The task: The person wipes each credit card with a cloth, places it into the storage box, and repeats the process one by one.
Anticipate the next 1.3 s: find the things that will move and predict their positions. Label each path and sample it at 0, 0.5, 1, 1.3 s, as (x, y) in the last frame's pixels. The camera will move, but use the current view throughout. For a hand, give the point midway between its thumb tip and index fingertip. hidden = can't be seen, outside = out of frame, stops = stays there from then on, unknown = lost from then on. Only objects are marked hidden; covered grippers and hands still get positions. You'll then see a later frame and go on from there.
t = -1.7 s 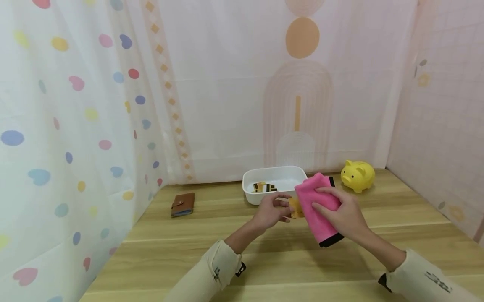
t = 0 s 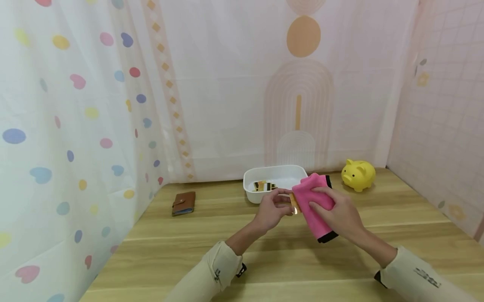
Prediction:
pink cloth with black trim: (315, 207) (322, 204) (327, 204) (328, 203)
right hand: (299, 197) (305, 195) (311, 194) (312, 193)

